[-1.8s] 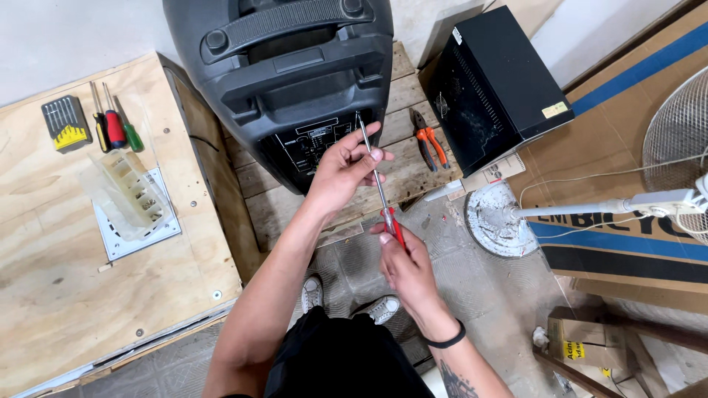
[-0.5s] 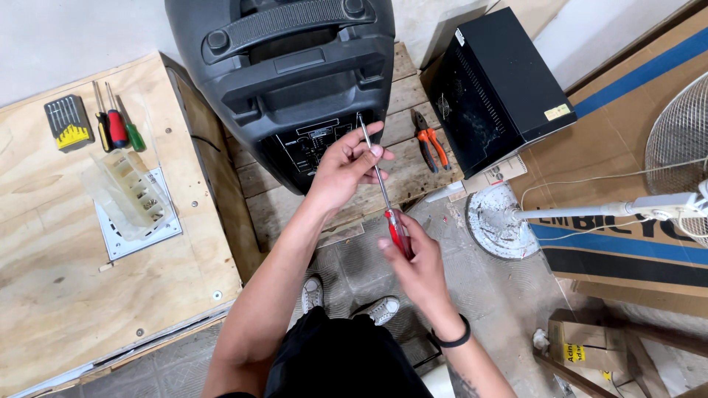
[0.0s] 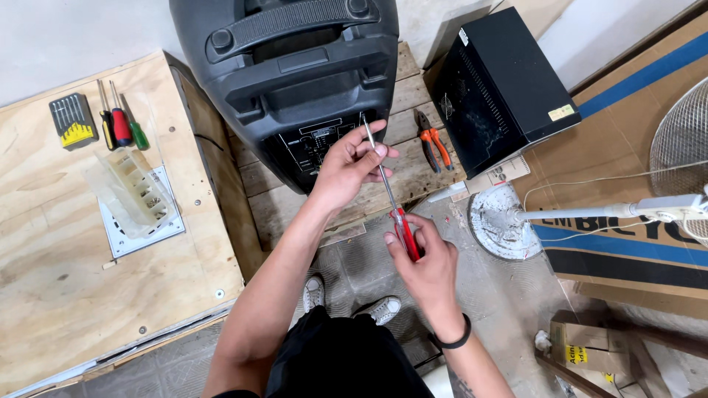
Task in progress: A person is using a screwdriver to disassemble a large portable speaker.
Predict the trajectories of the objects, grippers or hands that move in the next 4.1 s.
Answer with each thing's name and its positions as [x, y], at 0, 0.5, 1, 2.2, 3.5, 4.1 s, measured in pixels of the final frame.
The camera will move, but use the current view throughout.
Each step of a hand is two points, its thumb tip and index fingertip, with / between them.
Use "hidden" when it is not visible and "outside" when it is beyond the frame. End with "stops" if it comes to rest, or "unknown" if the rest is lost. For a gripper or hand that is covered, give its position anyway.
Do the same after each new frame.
long screwdriver with red and clear handle: [391, 197] [387, 200] [394, 198] [401, 218] [294, 268] [293, 264]
left hand: [384, 150]/[383, 124] [382, 152]/[382, 126] [380, 146]/[383, 127] [354, 145]/[369, 145] [143, 218]/[137, 209] [283, 236]/[278, 204]
right hand: [393, 237]/[399, 220] [386, 240]/[394, 231] [396, 242]/[400, 226] [414, 253]/[420, 236] [307, 294]/[311, 273] [296, 303]/[300, 279]

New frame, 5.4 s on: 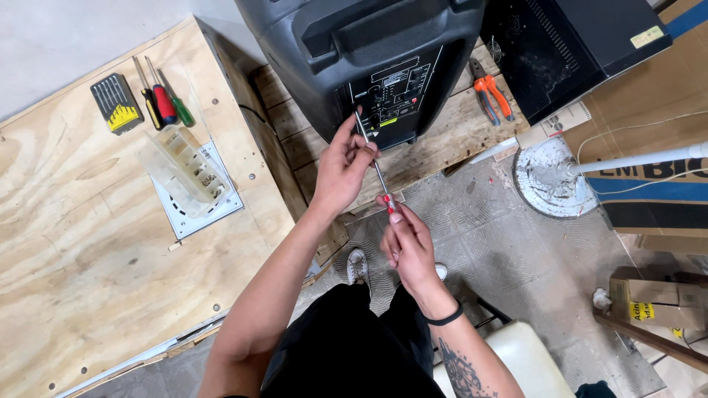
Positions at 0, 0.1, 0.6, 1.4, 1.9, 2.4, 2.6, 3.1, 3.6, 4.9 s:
left hand: [371, 148]/[360, 110] [372, 148]/[361, 110] [374, 142]/[366, 113] stops
right hand: [393, 215]/[379, 197] [388, 218]/[383, 198] [388, 221]/[371, 210] [390, 225]/[384, 202] stops

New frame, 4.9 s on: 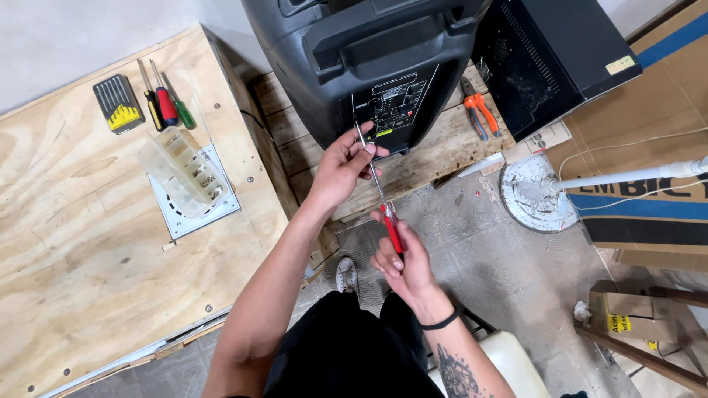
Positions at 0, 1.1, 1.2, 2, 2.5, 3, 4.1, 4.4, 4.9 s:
long screwdriver with red and clear handle: [381, 192] [384, 193] [384, 192] [383, 194] [380, 195] [381, 196] [389, 197] [392, 196] [402, 205]
left hand: [372, 147]/[372, 123] [377, 153]/[374, 128] [378, 154]/[375, 128] [374, 152]/[373, 127] [371, 151]/[371, 126] [371, 149]/[372, 125] [353, 121]/[366, 117] [354, 122]/[366, 123] [358, 128]/[366, 130]
right hand: [395, 226]/[380, 208] [392, 227]/[383, 214] [390, 225]/[395, 207] [407, 222]/[378, 211] [398, 225]/[376, 211] [400, 228]/[376, 216] [392, 226]/[400, 210] [400, 228]/[406, 211] [413, 240]/[417, 224]

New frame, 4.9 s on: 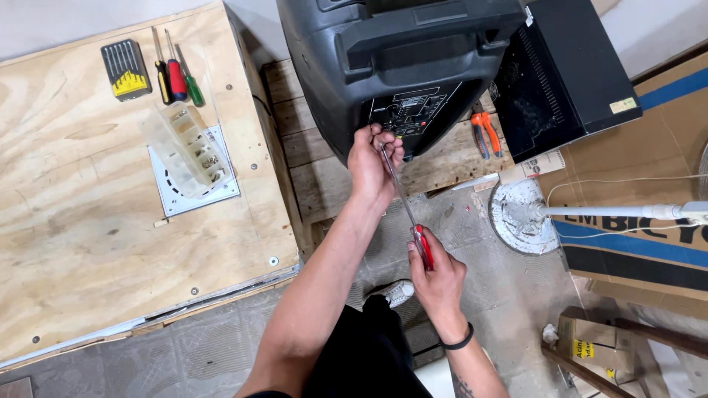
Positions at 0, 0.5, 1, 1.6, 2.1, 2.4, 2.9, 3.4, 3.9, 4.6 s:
long screwdriver with red and clear handle: [407, 210] [400, 236] [359, 228] [344, 230] [382, 234] [382, 214] [384, 204] stops
left hand: [374, 127]/[382, 131] [323, 180]/[324, 173] [205, 173]/[205, 175] [293, 193]/[286, 174] [381, 203]/[382, 181] [380, 181]/[383, 157] [380, 166]/[379, 143] [381, 167]/[380, 143] [379, 166]/[378, 143] [372, 163]/[377, 145]
right hand: [413, 246]/[420, 231] [407, 267]/[413, 249] [372, 257]/[374, 239] [353, 260]/[354, 245] [388, 265]/[377, 243] [384, 246]/[379, 224] [385, 234]/[379, 213] [386, 233]/[378, 215] [385, 233]/[379, 215] [384, 231]/[385, 212]

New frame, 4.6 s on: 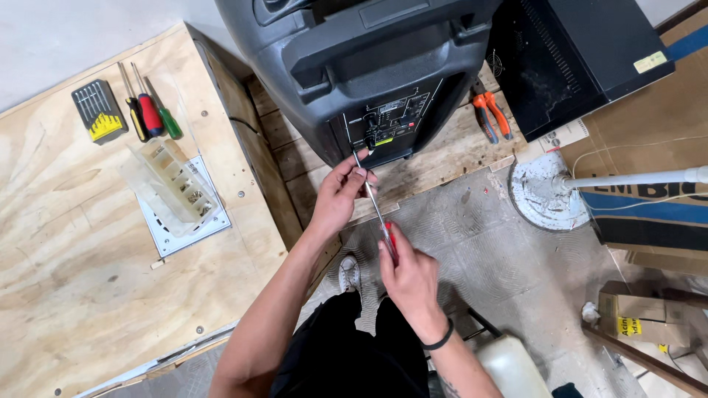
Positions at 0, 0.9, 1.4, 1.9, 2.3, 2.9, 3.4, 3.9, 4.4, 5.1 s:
left hand: [364, 172]/[368, 151] [374, 182]/[372, 158] [374, 184]/[371, 157] [373, 183]/[371, 157] [370, 180]/[370, 156] [369, 179]/[370, 155] stops
right hand: [385, 246]/[385, 225] [392, 247]/[374, 232] [395, 247]/[374, 236] [388, 248]/[376, 234] [397, 247]/[375, 234] [394, 247]/[375, 239] [395, 248]/[378, 231] [398, 243]/[376, 229] [392, 248]/[378, 234] [395, 247]/[374, 237]

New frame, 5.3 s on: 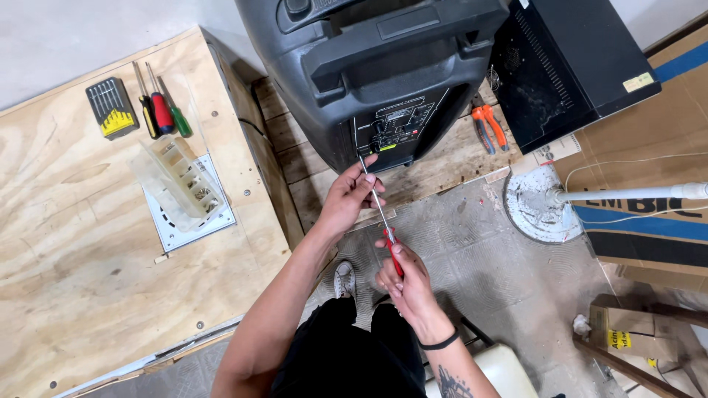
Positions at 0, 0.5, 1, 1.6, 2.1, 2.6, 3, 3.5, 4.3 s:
right hand: [395, 247]/[376, 242] [393, 247]/[380, 242] [392, 248]/[393, 237] [390, 246]/[387, 231] [395, 247]/[382, 237] [393, 245]/[374, 236] [388, 250]/[380, 234] [385, 253]/[384, 236] [397, 247]/[377, 240]

